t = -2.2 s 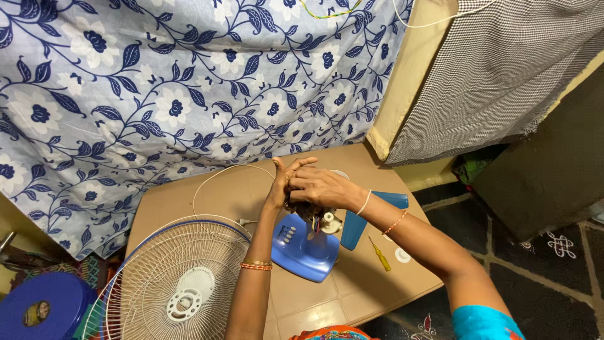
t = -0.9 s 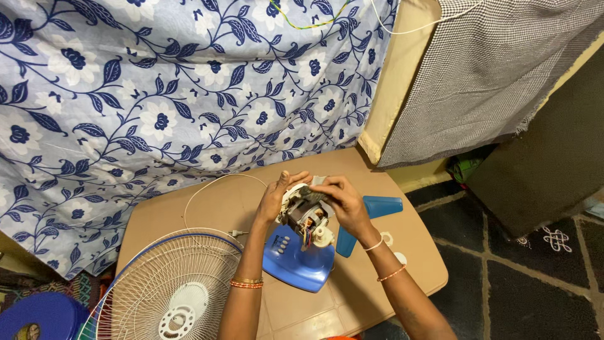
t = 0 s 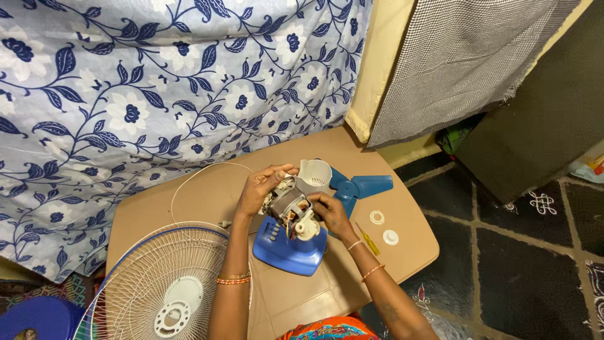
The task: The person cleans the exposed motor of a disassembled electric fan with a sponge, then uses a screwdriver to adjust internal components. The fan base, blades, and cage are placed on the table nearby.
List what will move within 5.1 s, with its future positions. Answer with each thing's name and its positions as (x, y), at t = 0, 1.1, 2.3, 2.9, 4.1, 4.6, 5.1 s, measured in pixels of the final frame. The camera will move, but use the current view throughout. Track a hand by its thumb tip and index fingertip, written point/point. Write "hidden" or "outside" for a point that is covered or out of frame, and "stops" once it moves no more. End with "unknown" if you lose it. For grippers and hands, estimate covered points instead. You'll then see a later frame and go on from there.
dark green scrub sponge: (317, 209) (308, 211) (323, 217) (320, 223) (327, 221) (331, 193) (281, 213)
right hand: (309, 202)/(302, 198) (318, 227)/(307, 211) (311, 227)/(324, 214) (315, 234)/(315, 226) (309, 228)/(327, 221) (332, 194)/(328, 183) (292, 208)/(280, 204)

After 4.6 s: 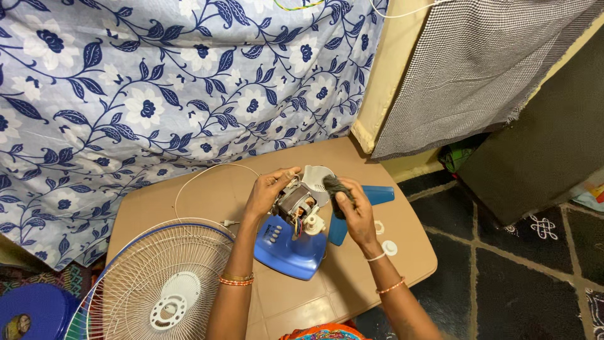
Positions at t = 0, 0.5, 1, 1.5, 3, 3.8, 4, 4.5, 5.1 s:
dark green scrub sponge: (338, 194) (288, 209) (281, 214) (313, 196) (318, 234) (316, 240) (314, 244) (305, 249) (300, 255)
left hand: (291, 173)/(299, 171) (284, 167)/(297, 174) (286, 169)/(298, 175) (291, 176)/(297, 173) (290, 171)/(294, 170) (286, 170)/(288, 168) (284, 170)/(287, 169) (282, 167)/(289, 170) (305, 264)/(290, 250)
right hand: (338, 195)/(335, 184) (300, 205)/(288, 201) (289, 213)/(280, 211) (314, 200)/(313, 189) (320, 221)/(317, 214) (317, 232)/(318, 228) (316, 235)/(316, 228) (308, 241)/(308, 235) (305, 253)/(307, 233)

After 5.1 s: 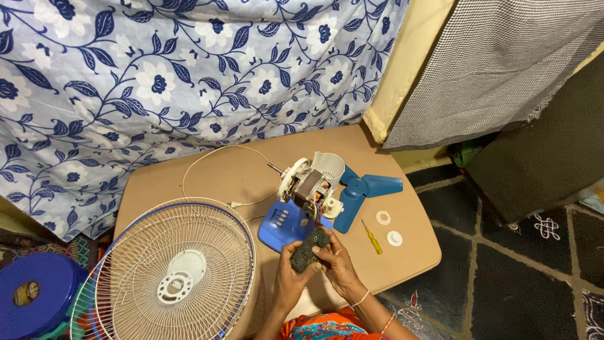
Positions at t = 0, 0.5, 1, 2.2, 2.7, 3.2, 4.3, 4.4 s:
dark green scrub sponge: (309, 249) (296, 247) (303, 207) (294, 205) (302, 224) (304, 226) (286, 225) (288, 222)
left hand: (313, 258)/(299, 243) (301, 251)/(294, 242) (298, 215)/(292, 202) (288, 217)/(288, 204) (302, 216)/(300, 212) (302, 217)/(303, 210) (280, 222)/(281, 216) (282, 224)/(279, 214)
right hand: (315, 248)/(317, 227) (310, 252)/(312, 244) (326, 216)/(324, 189) (329, 207)/(322, 202) (328, 204)/(321, 201) (327, 209)/(319, 204) (322, 215)/(316, 210) (322, 213)/(316, 208)

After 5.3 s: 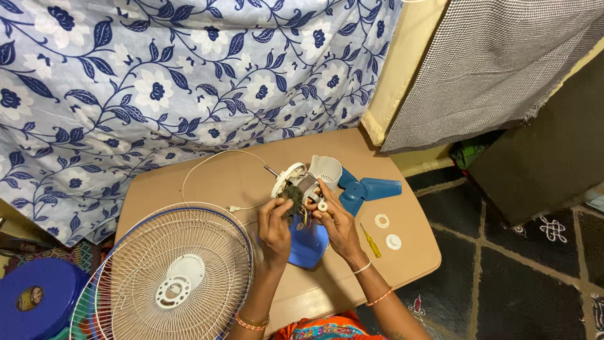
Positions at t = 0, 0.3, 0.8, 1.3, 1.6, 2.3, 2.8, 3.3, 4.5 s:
dark green scrub sponge: (292, 198) (277, 217) (310, 175) (289, 192) (279, 206) (289, 190) (288, 223) (310, 259) (320, 211)
left hand: (283, 213)/(286, 203) (275, 228)/(281, 215) (302, 187)/(313, 170) (277, 209)/(288, 192) (271, 223)/(276, 207) (279, 208)/(287, 189) (288, 224)/(285, 218) (306, 253)/(306, 247) (311, 237)/(302, 184)
right hand: (314, 212)/(308, 207) (316, 211)/(308, 206) (292, 233)/(324, 184) (291, 232)/(319, 184) (291, 234)/(318, 185) (293, 239)/(318, 184) (296, 235)/(320, 181) (321, 247)/(313, 238) (320, 224)/(319, 210)

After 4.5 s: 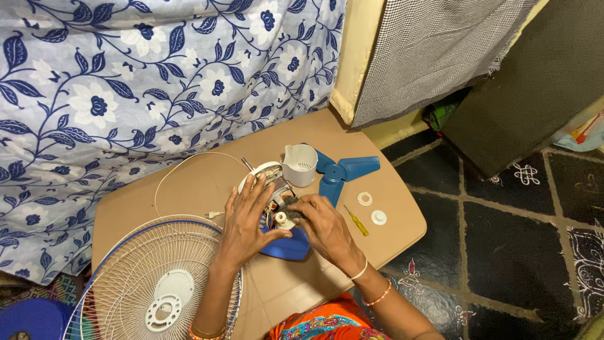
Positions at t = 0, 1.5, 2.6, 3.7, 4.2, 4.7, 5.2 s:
dark green scrub sponge: (293, 208) (293, 203) (296, 204) (301, 197) (286, 195) (286, 180) (262, 173)
right hand: (296, 221)/(293, 207) (300, 216)/(292, 205) (306, 205)/(301, 200) (308, 202)/(305, 195) (297, 203)/(291, 195) (300, 181)/(294, 175) (276, 179)/(270, 173)

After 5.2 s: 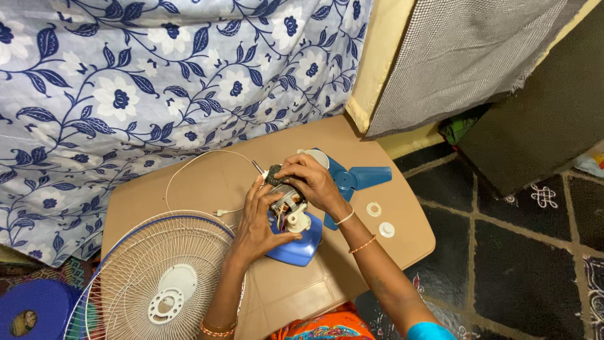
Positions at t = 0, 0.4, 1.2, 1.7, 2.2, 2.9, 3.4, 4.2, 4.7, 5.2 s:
dark green scrub sponge: (277, 176) (295, 174) (335, 247) stops
yellow screwdriver: (362, 235) (362, 235) (359, 225) (366, 236) (355, 210) (327, 212) (324, 214) (320, 210) (296, 195) (295, 186)
left hand: (298, 238)/(280, 194) (298, 239)/(279, 194) (303, 237)/(279, 186) (298, 235)/(290, 195) (298, 218)/(296, 194) (312, 213)/(296, 188) (311, 215)/(299, 190) (310, 216)/(299, 190) (311, 214)/(295, 192) (311, 213)/(294, 194)
right hand: (289, 183)/(283, 176) (293, 179)/(291, 175) (353, 233)/(359, 224) (373, 243)/(372, 237) (366, 212)/(376, 196) (336, 209)/(338, 195) (333, 210)/(331, 197) (329, 207)/(331, 192) (301, 201)/(302, 174) (304, 192)/(292, 171)

